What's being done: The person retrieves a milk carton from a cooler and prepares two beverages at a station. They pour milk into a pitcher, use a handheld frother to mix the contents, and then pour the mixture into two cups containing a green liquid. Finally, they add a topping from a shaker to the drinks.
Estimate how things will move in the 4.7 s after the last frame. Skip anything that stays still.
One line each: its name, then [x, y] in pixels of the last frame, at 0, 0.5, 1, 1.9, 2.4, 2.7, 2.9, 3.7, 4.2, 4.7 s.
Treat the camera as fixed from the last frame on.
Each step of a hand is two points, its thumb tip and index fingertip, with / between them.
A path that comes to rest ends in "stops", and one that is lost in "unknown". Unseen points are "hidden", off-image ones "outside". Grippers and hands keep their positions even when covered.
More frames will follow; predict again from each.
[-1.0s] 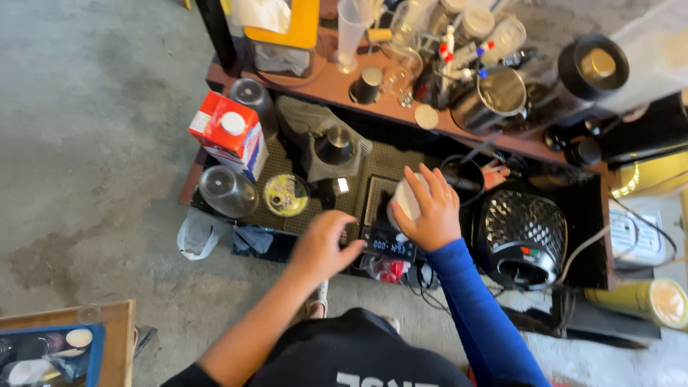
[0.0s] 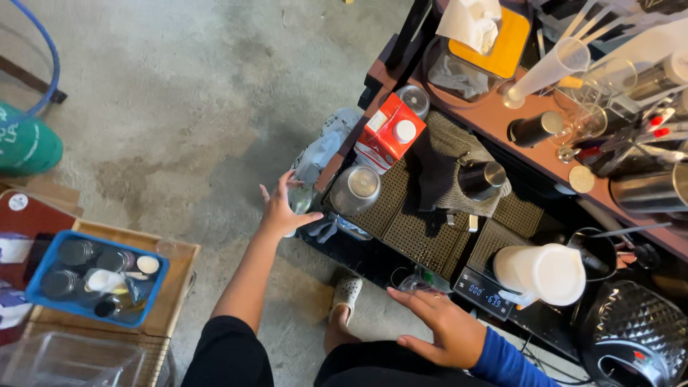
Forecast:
left hand: [319, 216]/[290, 171] [276, 207]/[274, 196] [576, 301]/[572, 249] outside outside outside outside outside outside outside
right hand: [402, 340]/[391, 285] [601, 236]/[607, 215] outside outside outside outside outside outside outside outside

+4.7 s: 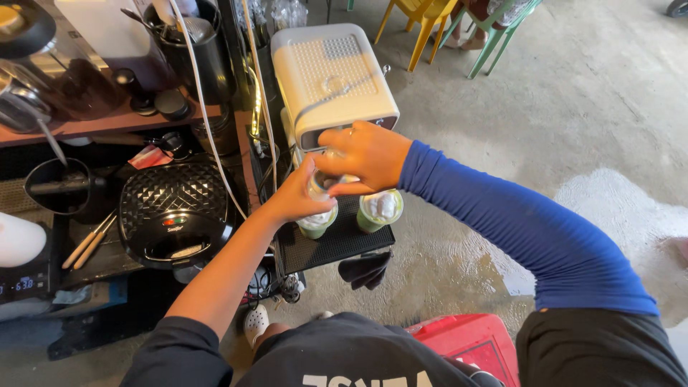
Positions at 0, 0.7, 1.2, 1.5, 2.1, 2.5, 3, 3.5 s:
glass topping shaker with blue label: [324, 180] [332, 171] [391, 169] [392, 176] [396, 166] [402, 176] [354, 191] [320, 158]
clear round shaker cap: [334, 85] [334, 85] [334, 85] [334, 85] [334, 85] [334, 85] [334, 85] [355, 91]
left hand: [335, 205]/[332, 165] [335, 200]/[329, 163] [388, 198]/[391, 162] [391, 196]/[393, 160] [394, 194]/[396, 158] [396, 201]/[401, 164] [361, 210]/[363, 171] [339, 190]/[337, 175]
right hand: [330, 180]/[334, 162] [337, 172]/[344, 147] [402, 173]/[414, 155] [400, 161]/[416, 151] [405, 162]/[419, 146] [415, 179]/[415, 162] [364, 185]/[366, 166] [360, 103]/[354, 81]

